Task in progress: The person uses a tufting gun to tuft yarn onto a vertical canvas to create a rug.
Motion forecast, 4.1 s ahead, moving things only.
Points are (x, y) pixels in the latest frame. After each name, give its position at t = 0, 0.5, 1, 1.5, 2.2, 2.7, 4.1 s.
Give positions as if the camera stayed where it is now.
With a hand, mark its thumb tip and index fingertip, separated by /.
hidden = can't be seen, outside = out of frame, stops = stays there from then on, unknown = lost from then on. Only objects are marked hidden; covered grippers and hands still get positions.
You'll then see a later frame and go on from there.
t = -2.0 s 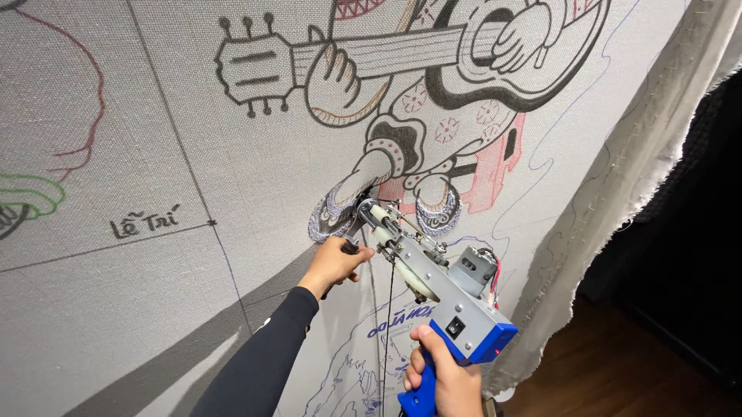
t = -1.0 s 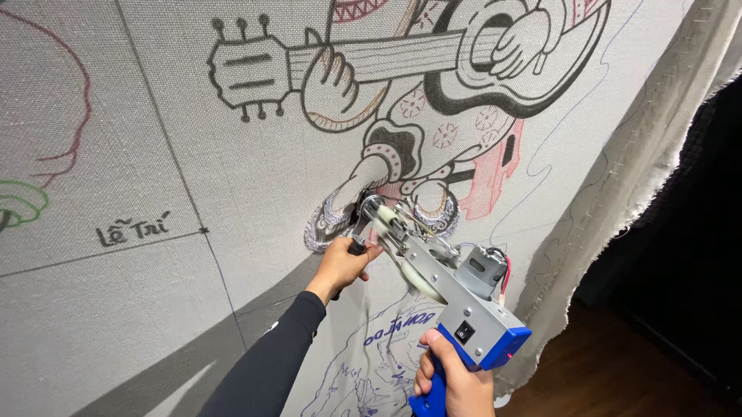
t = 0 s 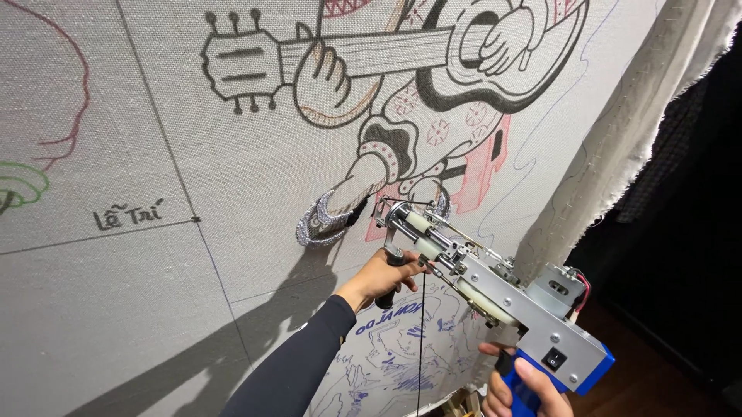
silver and blue tufting gun: (508, 303) (495, 316) (478, 323) (453, 331) (278, 341) (276, 348) (433, 322)
left hand: (418, 267)/(420, 266) (413, 288)/(416, 288) (400, 298)/(403, 300) (368, 310)/(377, 310) (206, 376)/(206, 378) (212, 382)/(214, 389) (347, 337)/(348, 330)
right hand: (522, 366)/(484, 349) (510, 374)/(478, 361) (493, 377)/(466, 368) (481, 384)/(452, 374) (337, 242)/(343, 199) (326, 260)/(331, 226) (473, 352)/(458, 358)

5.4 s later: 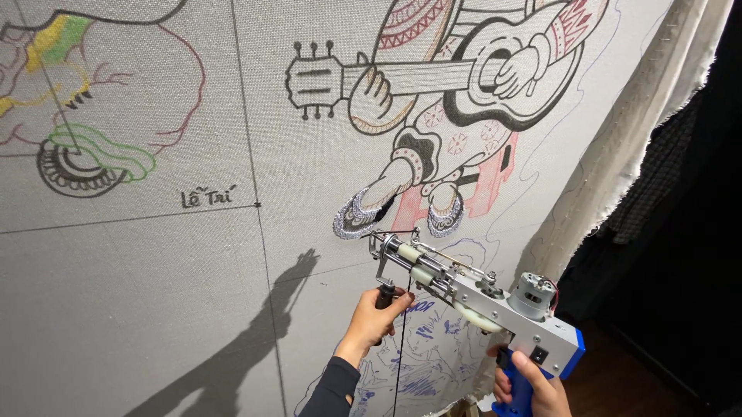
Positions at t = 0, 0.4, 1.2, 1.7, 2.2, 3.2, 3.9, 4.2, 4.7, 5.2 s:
silver and blue tufting gun: (492, 313) (457, 307) (450, 302) (447, 301) (440, 296) (404, 289) (404, 285) stops
left hand: (408, 297)/(408, 298) (388, 295)/(388, 294) (384, 287)/(384, 292) (382, 286)/(382, 290) (378, 284)/(377, 287) (359, 264)/(358, 265) (359, 258)/(359, 260) (362, 258)/(360, 258) (358, 253)/(358, 253) (355, 250)/(356, 252)
right hand: (516, 353)/(494, 352) (477, 347)/(469, 347) (469, 340)/(462, 338) (465, 336)/(460, 336) (456, 330)/(451, 328) (398, 324)/(407, 327) (400, 320)/(409, 319) (400, 319)/(409, 315) (401, 322)/(411, 314) (400, 316)/(401, 319)

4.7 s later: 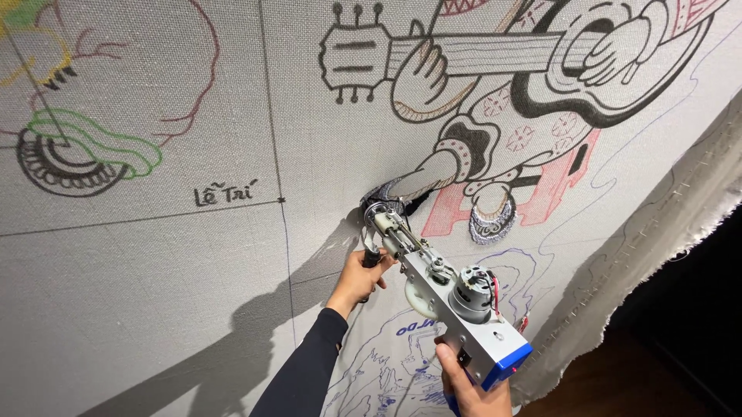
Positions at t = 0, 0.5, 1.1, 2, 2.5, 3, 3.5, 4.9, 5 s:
silver and blue tufting gun: (446, 301) (448, 299) (452, 312) (517, 337) (497, 332) (479, 321) (450, 308) (450, 298) (450, 298)
left hand: (392, 256)/(390, 254) (389, 253)/(389, 253) (391, 267)/(391, 260) (430, 297)/(432, 291) (426, 303)/(423, 300) (415, 294)/(412, 289) (400, 275)/(396, 273) (399, 259)/(398, 261) (399, 258)/(397, 260)
right hand: (440, 353)/(452, 341) (440, 345)/(439, 346) (446, 354)/(432, 353) (541, 394)/(507, 376) (520, 388)/(494, 376) (496, 373)/(491, 362) (453, 353)/(452, 355) (450, 341)/(448, 343) (450, 340)/(447, 341)

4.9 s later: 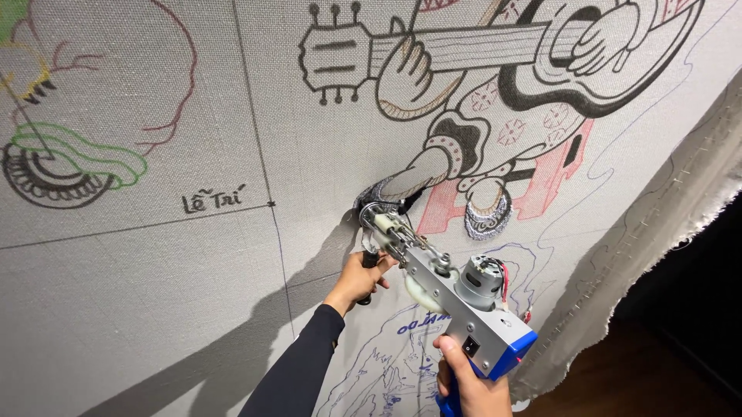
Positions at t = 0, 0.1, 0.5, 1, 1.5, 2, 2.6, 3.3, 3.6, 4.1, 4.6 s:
silver and blue tufting gun: (445, 299) (445, 299) (446, 300) (448, 293) (450, 292) (454, 291) (457, 292) (458, 290) stops
left hand: (394, 261)/(393, 262) (393, 260)/(392, 262) (388, 259)/(386, 262) (382, 257)/(380, 256) (384, 255)/(385, 251) (386, 255)/(387, 250) (390, 256)/(392, 249) (390, 252)/(393, 246) (389, 250)/(392, 246) (389, 245)/(391, 245) (391, 244)/(391, 246)
right hand: (445, 343)/(443, 345) (444, 342)/(442, 343) (444, 343)/(439, 346) (448, 337)/(431, 348) (452, 334)/(432, 347) (453, 336)/(436, 349) (460, 334)/(438, 346) (459, 337)/(441, 347) (462, 332)/(436, 342) (465, 329)/(438, 343) (468, 326)/(435, 342)

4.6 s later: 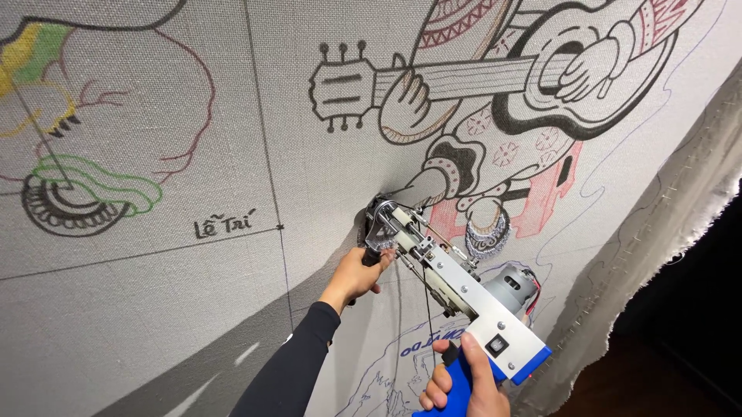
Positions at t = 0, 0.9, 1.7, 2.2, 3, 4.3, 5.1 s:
silver and blue tufting gun: (463, 295) (463, 295) (465, 292) (469, 293) (475, 291) (560, 327) (541, 336)
left hand: (394, 256)/(393, 258) (395, 253)/(393, 257) (397, 251)/(385, 263) (399, 248)/(387, 266) (402, 245)/(391, 261) (468, 284)/(468, 285) (453, 309)/(454, 298)
right hand: (470, 333)/(439, 349) (470, 333)/(436, 347) (476, 331)/(441, 346) (481, 331)/(445, 347) (487, 329)/(449, 345) (584, 389)/(534, 370) (562, 389)/(524, 374)

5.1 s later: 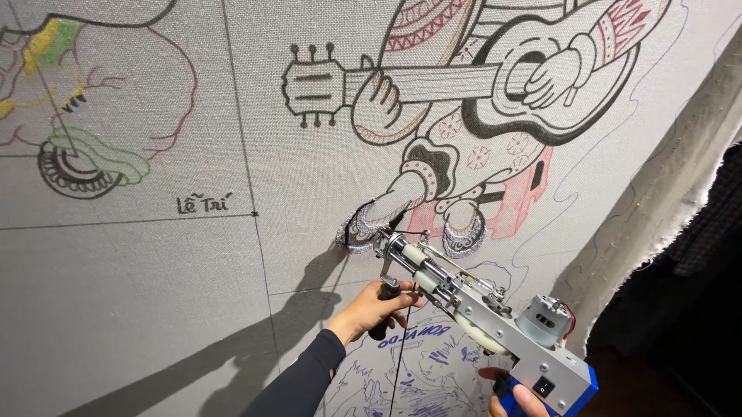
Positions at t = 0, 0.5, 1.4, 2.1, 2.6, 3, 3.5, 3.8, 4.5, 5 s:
silver and blue tufting gun: (496, 329) (491, 334) (492, 332) (482, 330) (482, 335) (477, 326) (469, 321) (467, 320) (463, 326) (458, 323)
left hand: (410, 297)/(416, 289) (375, 277)/(371, 272) (349, 260)/(338, 253) (351, 256)/(339, 252) (364, 285)/(360, 281) (407, 307)/(400, 298) (395, 293)/(398, 293) (398, 297)/(400, 303) (399, 303)/(401, 303) (399, 307)/(396, 307)
right hand: (516, 383)/(485, 370) (512, 385)/(483, 371) (518, 386)/(491, 374) (508, 385)/(484, 374) (508, 385)/(484, 374) (504, 381)/(478, 371) (500, 375)/(471, 366) (497, 374)/(470, 366) (490, 377)/(467, 372) (485, 374)/(463, 371)

